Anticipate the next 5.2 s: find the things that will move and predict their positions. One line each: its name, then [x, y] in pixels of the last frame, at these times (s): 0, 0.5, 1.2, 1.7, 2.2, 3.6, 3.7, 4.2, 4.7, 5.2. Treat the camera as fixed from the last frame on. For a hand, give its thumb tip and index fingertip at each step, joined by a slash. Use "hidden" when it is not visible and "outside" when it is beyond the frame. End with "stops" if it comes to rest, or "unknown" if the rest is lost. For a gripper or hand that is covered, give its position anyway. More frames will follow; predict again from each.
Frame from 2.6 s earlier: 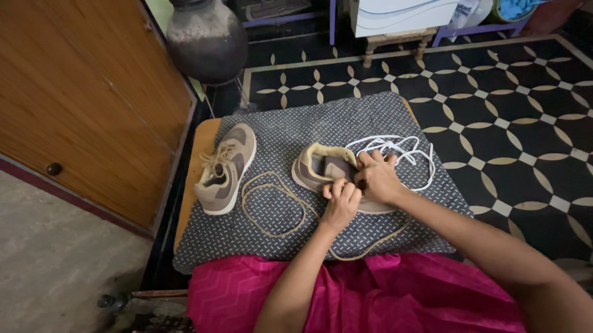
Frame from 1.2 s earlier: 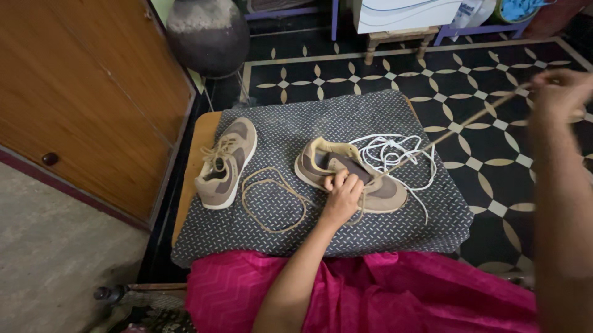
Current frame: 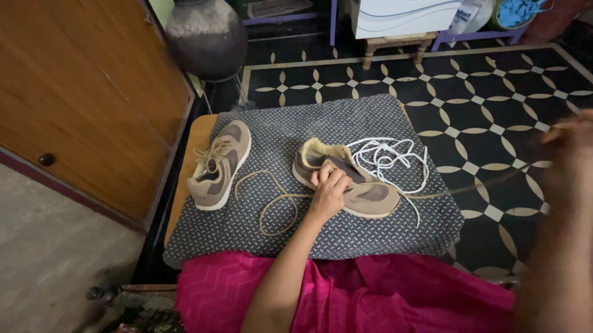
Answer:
tan shoelace: hidden [362, 184] [390, 173] [400, 162] [377, 179] [386, 183] [382, 185] [353, 162] [370, 171] [375, 201]
left hand: [345, 185]/[350, 183] [349, 186]/[353, 183] [349, 186]/[354, 184] [347, 184]/[353, 181] [353, 183]/[354, 171] [337, 186]/[349, 174] [336, 185]/[349, 172] [379, 207]/[379, 169] [383, 204]/[376, 160] [380, 229]/[394, 219]

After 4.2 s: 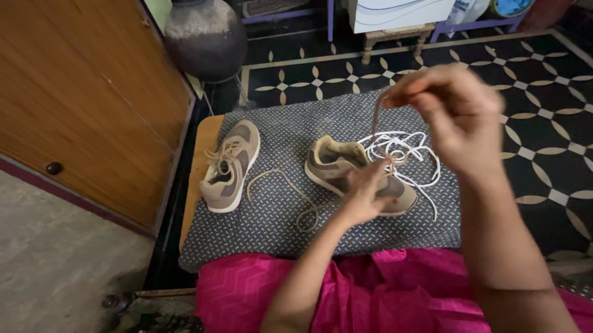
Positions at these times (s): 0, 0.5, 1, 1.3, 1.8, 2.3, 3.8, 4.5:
tan shoelace: [376, 153] [394, 161] [394, 192] [398, 198] [398, 200] [398, 195] [316, 206] [311, 200]
left hand: [393, 198]/[391, 160] [397, 195]/[390, 151] [394, 220]/[407, 210] [341, 175]/[351, 155] [344, 176]/[345, 167] [380, 197]/[377, 169] [369, 190]/[358, 177] [353, 173]/[356, 172]
right hand: [415, 86]/[409, 88] [531, 92]/[525, 93] [573, 139]/[573, 139] [500, 147]/[500, 147] [448, 151]/[446, 146] [413, 165]/[410, 158] [380, 172]/[377, 167] [378, 193]/[372, 189]

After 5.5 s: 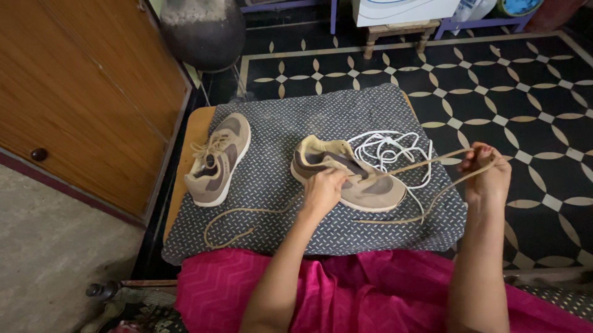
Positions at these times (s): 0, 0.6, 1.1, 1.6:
tan shoelace: [389, 173] [406, 182] [406, 188] [422, 187]
left hand: [345, 178]/[345, 176] [332, 195]/[331, 197] [333, 198]/[329, 195] [335, 187]/[337, 153]
right hand: [491, 141]/[476, 146] outside [447, 159]/[436, 164] [323, 225]/[317, 182]

